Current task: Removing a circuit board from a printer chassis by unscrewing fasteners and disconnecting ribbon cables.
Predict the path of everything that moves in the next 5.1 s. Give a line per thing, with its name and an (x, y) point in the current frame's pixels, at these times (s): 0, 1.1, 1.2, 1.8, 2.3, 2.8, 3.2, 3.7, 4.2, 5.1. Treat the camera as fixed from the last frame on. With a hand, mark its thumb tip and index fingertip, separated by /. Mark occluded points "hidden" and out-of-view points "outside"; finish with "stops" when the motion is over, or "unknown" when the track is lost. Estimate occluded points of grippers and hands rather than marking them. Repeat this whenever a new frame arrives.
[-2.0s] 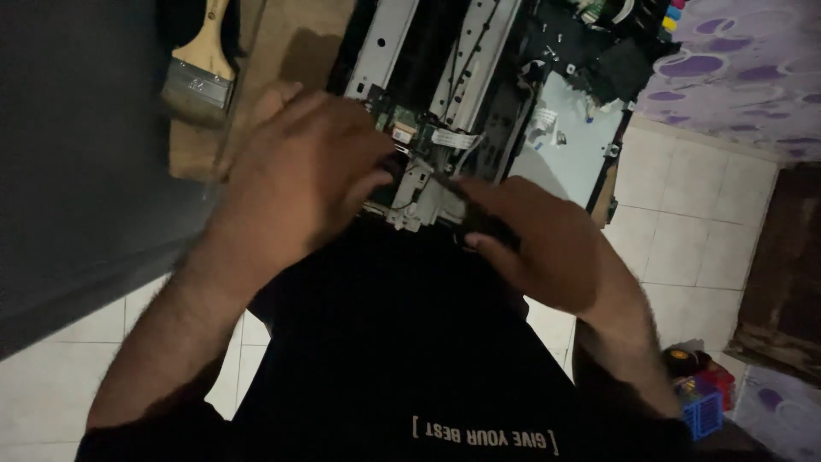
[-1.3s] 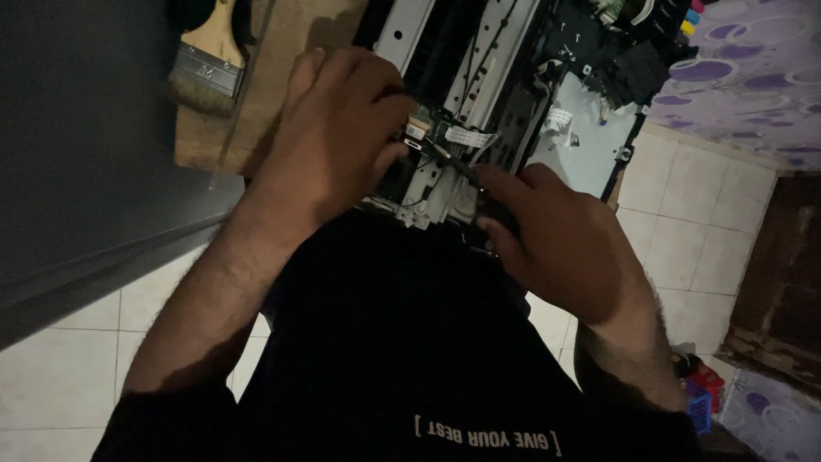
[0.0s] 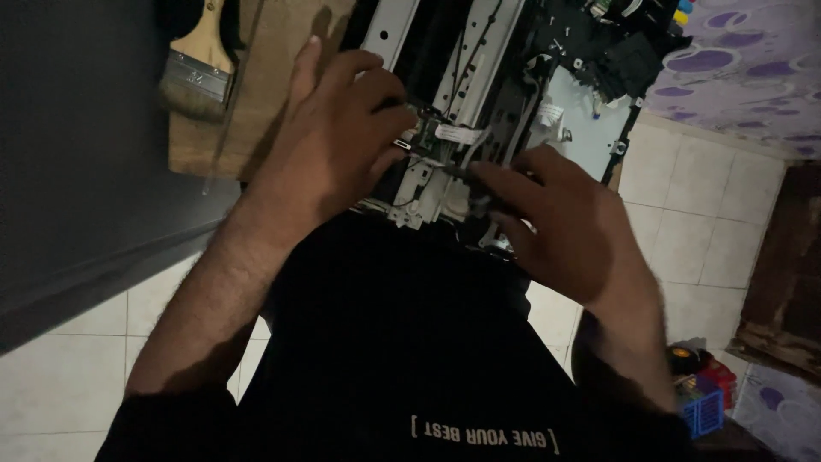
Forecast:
black-handled screwdriver: (480, 185) (428, 101) (428, 114) (405, 115) (406, 121) (583, 75) (714, 22) (638, 58) (613, 182) (545, 180)
small green circuit board with white ribbon cable: (421, 126) hidden hidden (390, 104) (392, 103) (540, 33) (625, 65) (592, 117) stops
left hand: (391, 151)/(409, 124) (407, 167)/(403, 142) (403, 165)/(401, 145) (389, 175)/(401, 167) (386, 181)/(398, 161) (383, 189)/(409, 141) (386, 174)/(404, 135) (389, 178)/(408, 133) (368, 193)/(394, 152) (384, 194)/(389, 181)
right hand: (502, 215)/(481, 166) (435, 148)/(444, 122) (433, 156)/(438, 121) (432, 143)/(424, 128) (435, 147)/(433, 128) (518, 73)/(560, 73) (681, 26)/(700, 37) (604, 96)/(622, 103) (585, 190)/(589, 173) (531, 198)/(531, 144)

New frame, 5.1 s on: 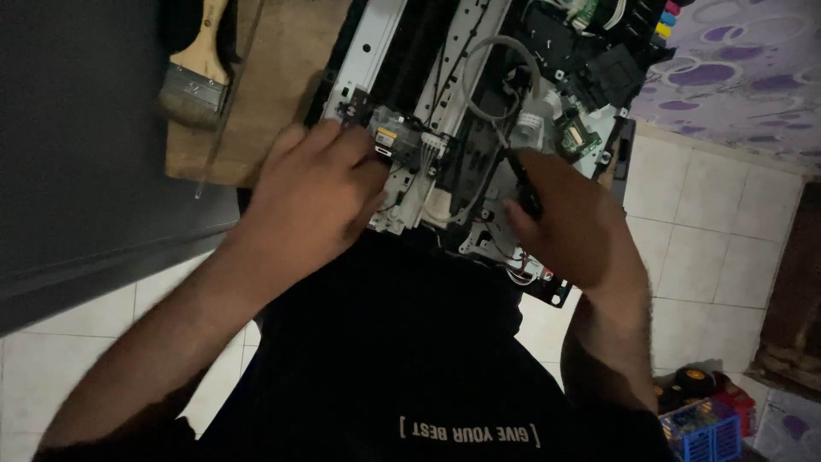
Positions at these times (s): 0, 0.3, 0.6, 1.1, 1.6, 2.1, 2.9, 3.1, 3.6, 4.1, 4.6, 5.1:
black-handled screwdriver: (525, 189) (505, 151) (482, 128) (478, 129) (519, 140) (586, 206) (548, 209) (546, 207) (543, 199) hidden hidden hidden
black printer carriage with yellow label: (395, 133) (395, 133) (395, 133) (395, 133) (395, 133) (395, 133) (395, 133) (395, 133) (395, 133) (395, 133) (394, 137) (390, 177)
grey cable with white connector: (455, 208) (455, 208) (455, 208) (455, 208) (456, 207) (435, 247) (424, 242) (420, 245) (402, 250) stops
left hand: (364, 200)/(369, 188) (435, 173)/(414, 152) (425, 173)/(410, 150) (427, 172)/(415, 143) (422, 174)/(417, 157) (386, 272)/(378, 270) (373, 257)/(365, 251) (358, 256)/(352, 247) (354, 230)/(363, 208) (386, 257)/(360, 216) (366, 225)/(373, 231) (340, 243)/(369, 232)
right hand: (511, 207)/(510, 154) (554, 165)/(499, 142) (537, 141)/(484, 120) (537, 139)/(475, 130) (568, 149)/(512, 134) (566, 216)/(564, 171) (544, 217)/(524, 186) (538, 218)/(525, 190) (529, 217)/(531, 174) (457, 217)/(458, 149) (434, 192)/(442, 140) (420, 218)/(431, 177)

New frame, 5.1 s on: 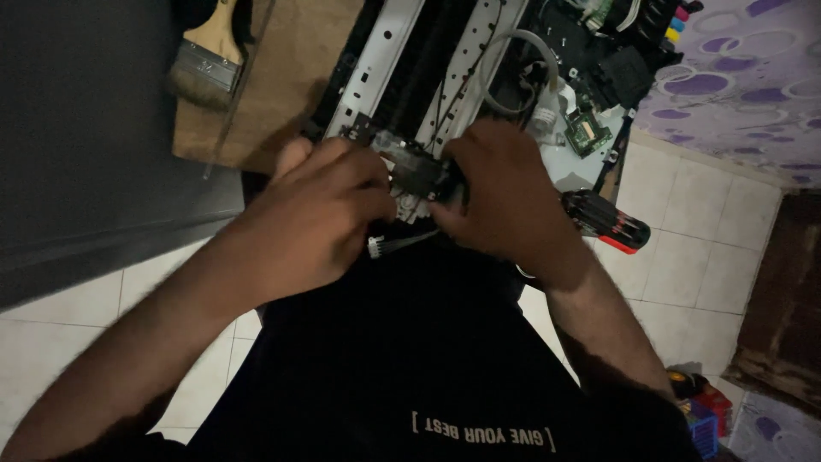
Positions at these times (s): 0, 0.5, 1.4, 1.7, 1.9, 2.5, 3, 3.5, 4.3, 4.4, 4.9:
black printer carriage with yellow label: (405, 163) (399, 174) (396, 183) (399, 186) (404, 186) (458, 83) (536, 69) (560, 59) (809, 68) (810, 69) (631, 67)
thin black drive belt loop: (464, 80) (464, 80) (464, 80) (464, 80) (464, 80) (457, 162) (468, 145) (468, 121) (435, 14) (422, 40) (411, 137)
left hand: (357, 226)/(386, 216) (347, 146)/(346, 137) (357, 144)/(344, 150) (365, 139)/(352, 133) (370, 136)/(358, 130) (415, 109)/(418, 95) (471, 168)/(464, 186) (473, 149)/(477, 142) outside outside (483, 131)/(585, 83)
right hand: (434, 206)/(447, 165) (429, 219)/(441, 168) (427, 221)/(435, 172) (430, 228)/(437, 173) (428, 223)/(433, 171) (468, 185)/(487, 144) (502, 180)/(548, 144) (498, 176)/(553, 138) (699, 171)/(734, 149) (693, 177)/(734, 149) (551, 183)/(610, 141)

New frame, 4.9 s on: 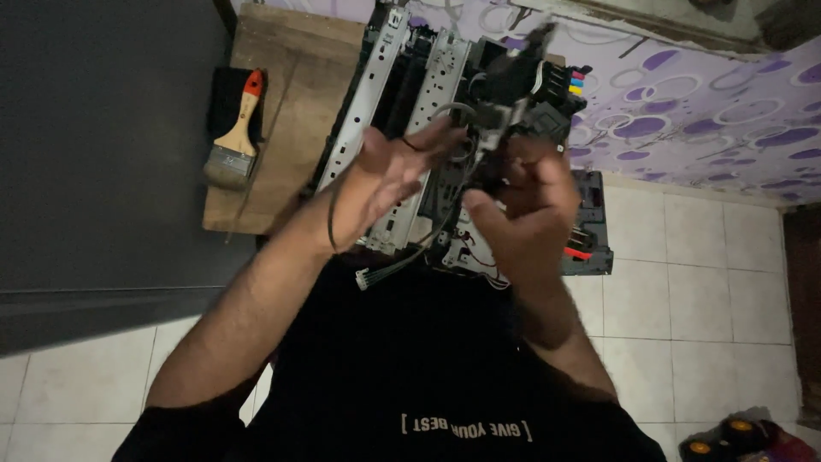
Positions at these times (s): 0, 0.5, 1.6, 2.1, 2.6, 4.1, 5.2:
black printer carriage with yellow label: (507, 105) (464, 124) (462, 147) (450, 151) (438, 145) (431, 141) (444, 145)
thin black drive belt loop: (366, 173) (392, 228) (354, 224) (356, 222) (475, 174) (510, 174) (543, 175)
left hand: (369, 134)/(467, 116) (449, 176)/(468, 171) (427, 185)/(454, 176) (429, 191)/(454, 179) (417, 187)/(436, 177) (418, 197)/(437, 182) (439, 180)/(432, 200)
right hand: (472, 190)/(503, 153) (447, 191)/(475, 172) (464, 204)/(465, 193) (461, 201)/(468, 196) (487, 184)/(482, 153) (562, 174)/(556, 167) (459, 185)/(470, 179)

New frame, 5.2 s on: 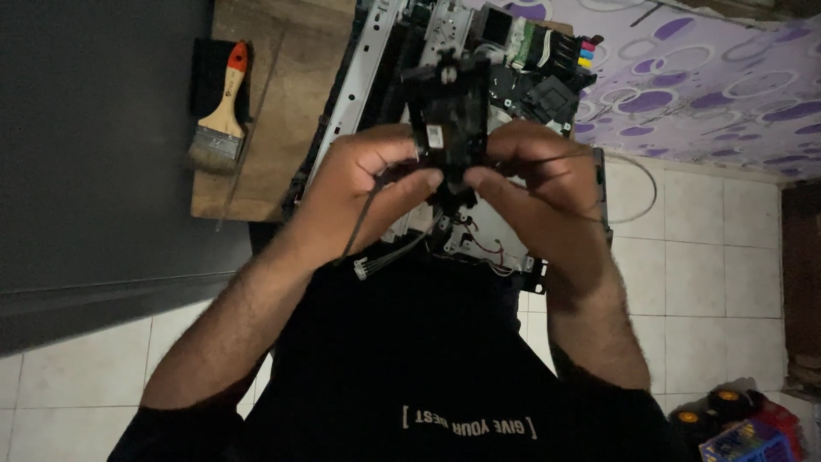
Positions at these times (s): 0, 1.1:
black printer carriage with yellow label: (448, 128) (420, 18)
thin black drive belt loop: (552, 159) outside
left hand: (443, 168)/(435, 190) (406, 80)/(408, 76)
right hand: (463, 172)/(475, 165) (447, 33)/(451, 36)

